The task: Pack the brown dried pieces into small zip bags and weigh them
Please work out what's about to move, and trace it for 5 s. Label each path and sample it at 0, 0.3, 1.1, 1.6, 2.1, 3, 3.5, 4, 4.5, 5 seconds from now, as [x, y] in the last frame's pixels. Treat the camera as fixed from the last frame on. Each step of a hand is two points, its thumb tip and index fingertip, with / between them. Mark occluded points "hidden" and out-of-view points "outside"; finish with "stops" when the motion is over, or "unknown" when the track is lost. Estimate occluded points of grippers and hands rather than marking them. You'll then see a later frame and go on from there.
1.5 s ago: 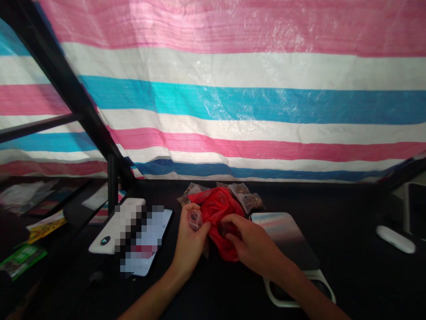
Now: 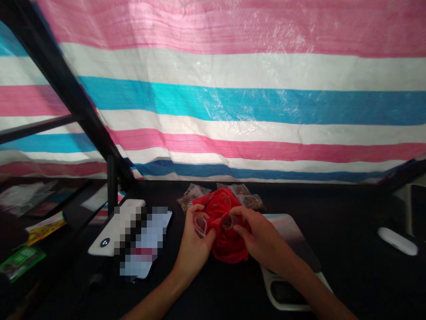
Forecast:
small clear zip bag: [201, 227] [212, 233] [199, 235] [213, 234] [215, 230] [220, 235] [221, 234] stops
small clear plastic scoop cup: [228, 222] [219, 226] [221, 235] hidden hidden hidden hidden hidden hidden hidden
left hand: [215, 227]/[204, 209] [225, 236]/[218, 216] [210, 225]/[202, 217] [223, 237]/[204, 209] [221, 228]/[222, 222] [216, 225]/[223, 226] [217, 226]/[222, 226] [217, 226]/[219, 230] [216, 222]/[217, 223] [217, 222]/[218, 225]
right hand: [238, 228]/[227, 220] [228, 231]/[216, 223] [233, 237]/[215, 230] [226, 231]/[221, 230] [226, 220]/[225, 221] [227, 221]/[225, 229] [226, 222]/[227, 231] [223, 226]/[225, 234] [221, 222]/[220, 227] [222, 221]/[222, 226]

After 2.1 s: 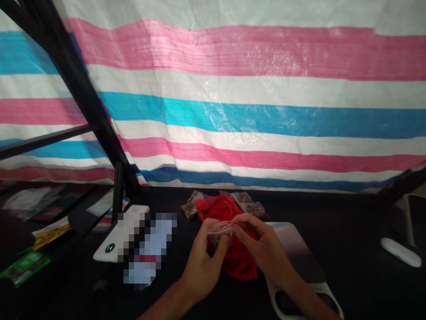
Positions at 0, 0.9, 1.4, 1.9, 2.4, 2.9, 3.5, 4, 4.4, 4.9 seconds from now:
small clear zip bag: [220, 236] [225, 240] [225, 239] [227, 238] [226, 238] [226, 236] [228, 237] [227, 236] [229, 237] [225, 239]
left hand: [226, 233]/[227, 228] [221, 231]/[228, 231] [222, 232]/[226, 232] [222, 232]/[224, 235] [221, 227]/[222, 229] [222, 228]/[222, 231] [224, 230]/[225, 235] [217, 224]/[218, 228] [219, 228]/[218, 238] [217, 227]/[217, 234]
right hand: [231, 226]/[230, 226] [232, 226]/[230, 235] [231, 228]/[232, 237] [228, 231]/[230, 239] [227, 228]/[225, 232] [227, 226]/[227, 232] [228, 230]/[228, 236] [229, 225]/[230, 232] [231, 225]/[230, 227] [228, 229]/[228, 233]

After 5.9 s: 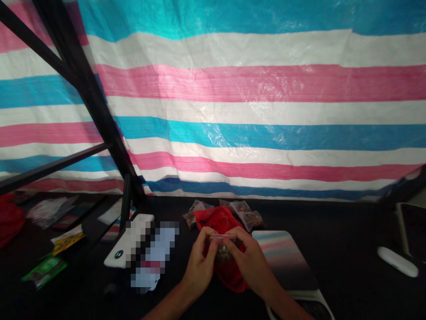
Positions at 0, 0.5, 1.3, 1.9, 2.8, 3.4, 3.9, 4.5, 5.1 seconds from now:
red plastic bag of dried pieces: [224, 245] [224, 245] [225, 248] [221, 260] [226, 267] [225, 274] [223, 271] [223, 275] [223, 275]
small clear zip bag: [223, 247] [223, 247] [269, 233] [285, 251] [285, 251] [285, 251] [285, 251] [278, 250] [272, 241]
left hand: [217, 235]/[218, 240] [219, 236]/[219, 241] [227, 255]/[234, 248] [218, 249]/[228, 236] [223, 277]/[239, 249] [222, 262]/[231, 233] [234, 294]/[235, 238] [225, 274]/[236, 265] [222, 270]/[234, 271]
right hand: [222, 237]/[220, 242] [223, 237]/[223, 245] [263, 213]/[262, 207] [236, 271]/[222, 264] [255, 276]/[241, 276] [236, 269]/[224, 260] [237, 281]/[220, 258] [276, 251]/[273, 232] [273, 240]/[267, 216]

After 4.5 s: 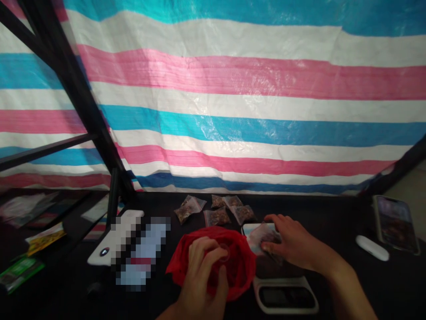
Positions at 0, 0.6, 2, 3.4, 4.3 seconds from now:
small clear zip bag: [268, 240] [263, 232] [225, 220] [214, 224] [211, 240]
left hand: [216, 265]/[227, 255] [213, 261]/[225, 261] [227, 214]/[224, 223] [210, 210]/[215, 227] [213, 264]/[213, 234]
right hand: [266, 241]/[263, 224] [263, 231]/[258, 209] [239, 222]/[228, 221] [226, 232]/[220, 232] [225, 234]/[217, 230]

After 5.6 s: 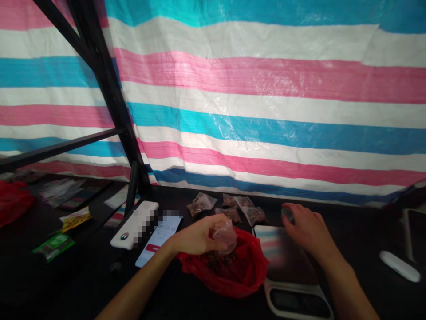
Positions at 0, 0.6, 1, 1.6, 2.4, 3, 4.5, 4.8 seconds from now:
small clear zip bag: [224, 237] [226, 233] [233, 228] [253, 221] [278, 212] stops
small clear plastic scoop cup: [288, 215] [296, 224] stops
small clear zip bag: [254, 215] [254, 215] [254, 215] [254, 215] [250, 213] [246, 202] [228, 219] [229, 219]
left hand: [230, 252]/[229, 238] [234, 242]/[233, 233] [232, 243]/[235, 221] [216, 225]/[218, 232] [228, 225]/[231, 231] [227, 216]/[228, 221] [232, 227]/[233, 237] [232, 228]/[231, 239]
right hand: [284, 216]/[280, 208] [236, 244]/[231, 215] [250, 219]/[248, 220] [261, 216]/[256, 214] [251, 219]/[245, 215] [256, 211]/[251, 203] [237, 229]/[229, 227] [238, 228]/[228, 225]

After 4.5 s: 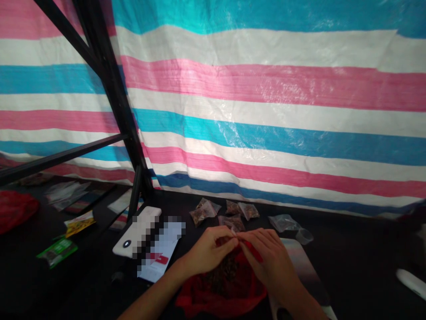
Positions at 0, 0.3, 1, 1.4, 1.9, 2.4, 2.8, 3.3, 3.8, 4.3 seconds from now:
small clear zip bag: [234, 231] [235, 231] [239, 238] [238, 238] [239, 238] [238, 242] [243, 248] [242, 269] [238, 254] [240, 261]
left hand: [238, 238]/[239, 248] [238, 239]/[236, 250] [239, 241]/[237, 242] [239, 239]/[237, 246] [241, 243]/[237, 242] [232, 246]/[229, 250] [230, 252]/[227, 254] [241, 283]/[247, 245] [238, 269]/[248, 257] [242, 280]/[243, 262]
right hand: [243, 240]/[235, 237] [244, 240]/[233, 236] [239, 242]/[239, 247] [240, 242]/[237, 247] [241, 242]/[237, 244] [246, 245]/[244, 250] [250, 231]/[246, 215] [242, 252]/[231, 245] [247, 252]/[235, 236] [249, 249]/[241, 249]

